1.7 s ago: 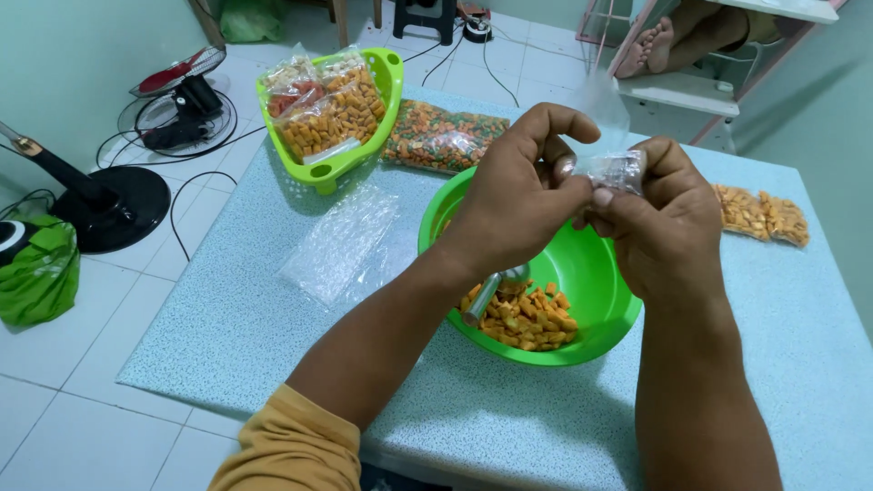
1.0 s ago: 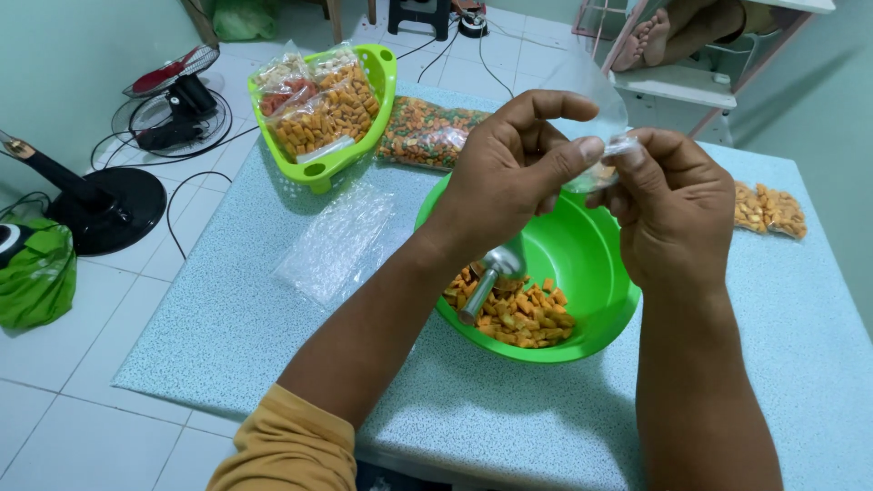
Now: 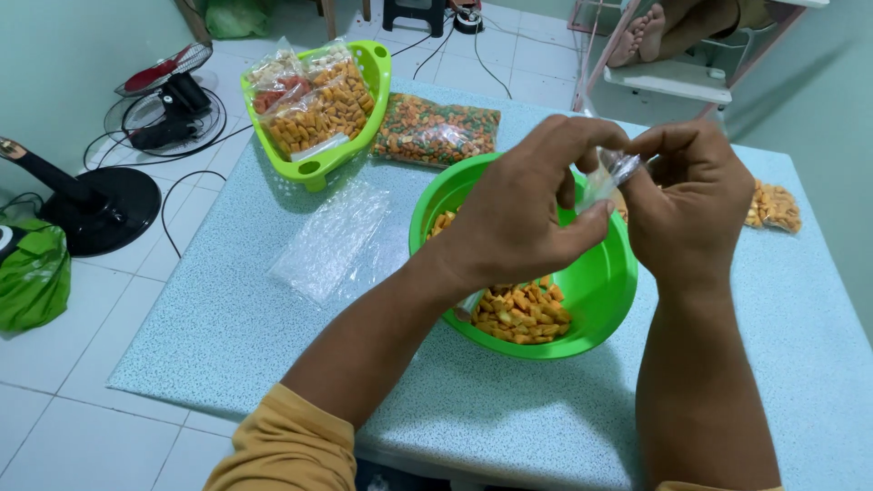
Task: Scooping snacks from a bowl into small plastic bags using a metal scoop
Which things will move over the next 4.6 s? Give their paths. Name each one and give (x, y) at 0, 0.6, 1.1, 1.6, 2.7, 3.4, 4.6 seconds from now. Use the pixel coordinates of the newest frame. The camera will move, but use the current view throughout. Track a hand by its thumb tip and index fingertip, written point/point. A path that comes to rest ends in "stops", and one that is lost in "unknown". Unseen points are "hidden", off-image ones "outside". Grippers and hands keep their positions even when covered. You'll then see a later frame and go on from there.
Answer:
small clear plastic bag: (611, 172) (616, 207) (606, 187) (575, 162) (558, 189) (545, 202) (554, 205)
left hand: (605, 208)/(622, 147) (569, 213)/(577, 207) (553, 184)/(558, 192) (536, 146)/(540, 160) (511, 187)/(516, 194) (520, 189)/(524, 184) (533, 213)/(508, 226)
right hand: (627, 153)/(639, 149) (599, 176)/(632, 177) (650, 163)/(665, 126) (646, 201)/(654, 161) (573, 219)/(572, 158) (585, 198)/(558, 228) (577, 190)/(574, 180)

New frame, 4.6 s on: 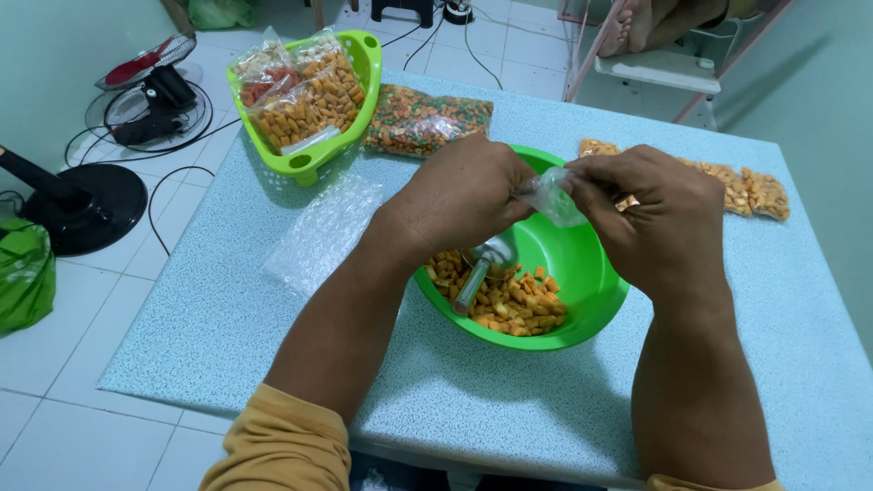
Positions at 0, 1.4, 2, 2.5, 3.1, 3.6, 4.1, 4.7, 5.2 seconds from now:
small clear plastic bag: (551, 195) (457, 169) (486, 402) (503, 399) (507, 403) (502, 388) (496, 385) (493, 381) (483, 376)
metal scoop: (488, 259) (532, 223) (518, 226) (555, 221) (546, 237) (523, 247) (527, 251) stops
left hand: (530, 204)/(505, 218) (478, 189)/(487, 171) (510, 410)/(513, 401) (517, 406)/(502, 411) (517, 407)/(503, 413) (513, 395)/(495, 407) (509, 393)/(493, 399) (507, 391)/(489, 396) (494, 392)/(491, 392)
right hand: (574, 180)/(572, 170) (543, 216)/(534, 206) (526, 219)/(524, 207) (590, 173)/(582, 167) (571, 178)/(566, 174) (545, 189)/(540, 181) (545, 192)/(538, 184) (547, 190)/(534, 173) (549, 193)/(535, 183)

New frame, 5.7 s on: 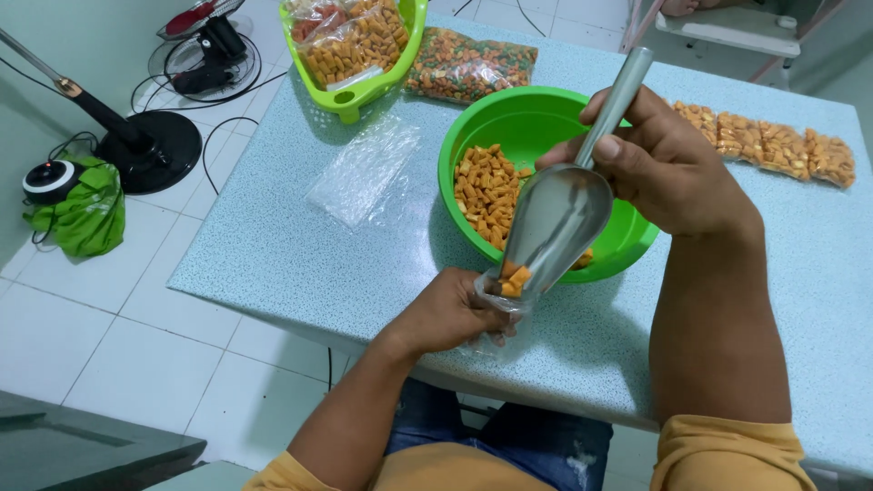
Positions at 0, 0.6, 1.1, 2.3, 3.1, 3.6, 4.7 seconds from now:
metal scoop: (563, 209) (572, 146) (574, 169) (575, 184) (564, 190) (561, 213) (584, 184)
right hand: (603, 150)/(590, 124) (580, 128)/(596, 107) (602, 114)/(604, 105) (598, 122)/(590, 116) (589, 127)/(578, 120) (589, 145)/(574, 125) (606, 123)/(600, 112)

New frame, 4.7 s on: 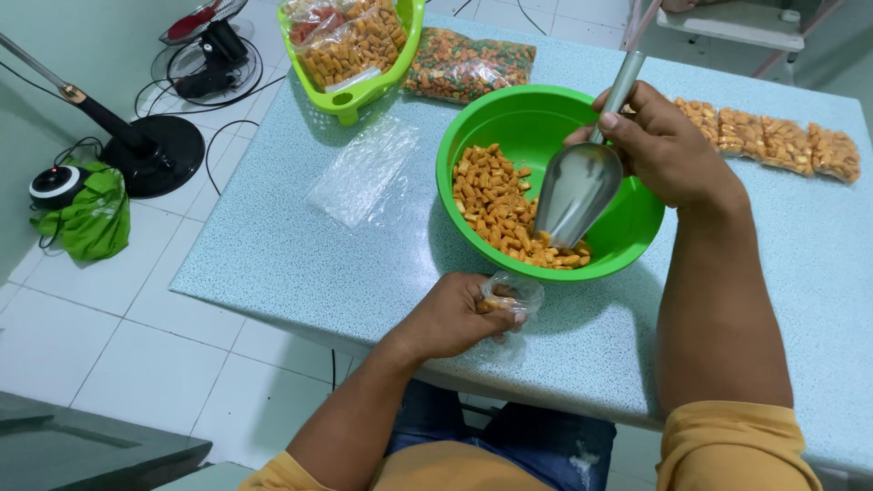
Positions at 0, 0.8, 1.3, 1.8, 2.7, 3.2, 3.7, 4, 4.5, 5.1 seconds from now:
metal scoop: (582, 181) (575, 180) (565, 181) (566, 183) (560, 188) (564, 187) (558, 193) stops
left hand: (521, 320)/(512, 324) (519, 321)/(516, 319) (519, 321)/(518, 318) (518, 323)/(518, 319) (518, 325)/(519, 317) (515, 327)/(519, 315) (519, 324)/(518, 310) (514, 331)/(520, 311) (481, 322)/(510, 302) (504, 336)/(527, 306)
right hand: (603, 120)/(597, 109) (596, 115)/(592, 111) (586, 121)/(584, 114) (587, 118)/(578, 110) (576, 128)/(568, 122) (584, 124)/(574, 123) (574, 134)/(564, 130) (571, 135)/(563, 131) (558, 137)/(558, 141) (570, 133)/(560, 133)

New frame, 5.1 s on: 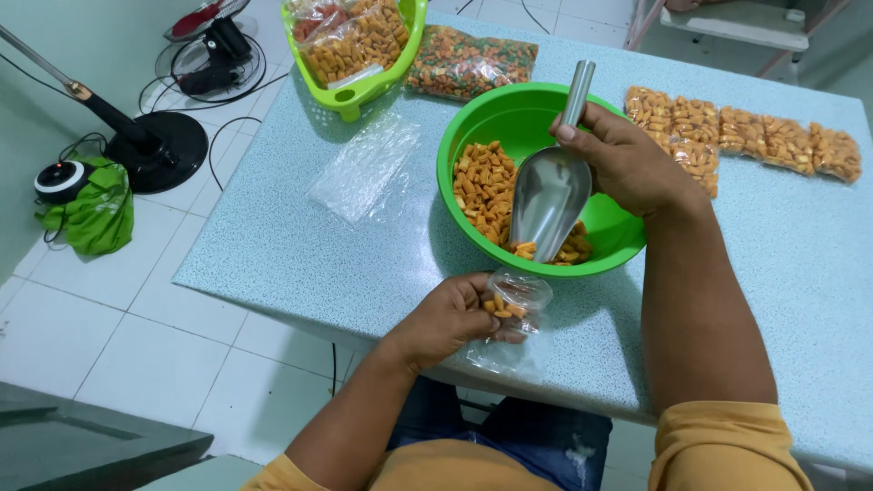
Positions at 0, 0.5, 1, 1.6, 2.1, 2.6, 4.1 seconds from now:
metal scoop: (554, 190) (553, 188) (553, 188) (553, 190) (553, 189) (553, 187) (570, 152)
right hand: (569, 130)/(560, 131) (562, 127)/(558, 138) (563, 128)/(557, 137) (564, 131)/(555, 137) (563, 133)/(554, 135) (563, 130)/(555, 137) (594, 96)/(594, 106)

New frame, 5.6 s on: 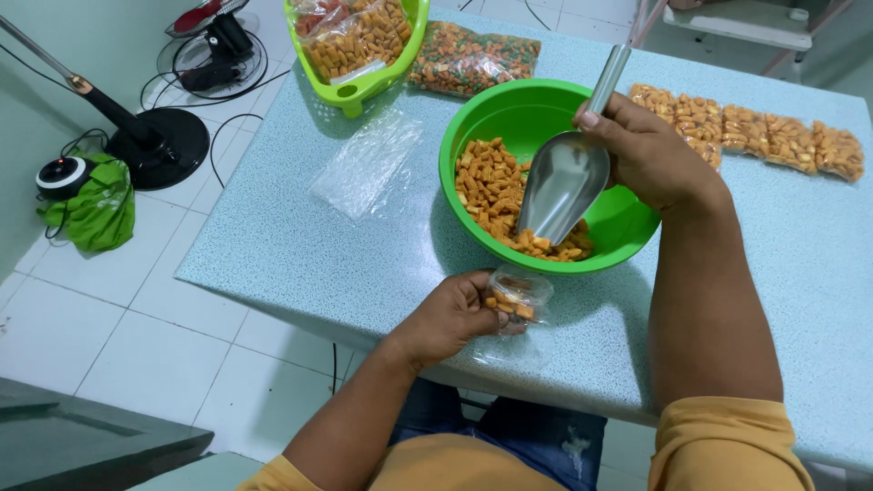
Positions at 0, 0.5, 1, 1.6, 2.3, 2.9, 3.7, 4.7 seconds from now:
metal scoop: (569, 175) (577, 177) (588, 181) (575, 186) (573, 185) (570, 180) (567, 165) (558, 184)
right hand: (584, 118)/(575, 120) (587, 120)/(577, 126) (597, 124)/(590, 127) (583, 129)/(577, 134) (578, 130)/(576, 135) (586, 121)/(578, 124) (586, 108)/(591, 119) (566, 130)/(568, 133)

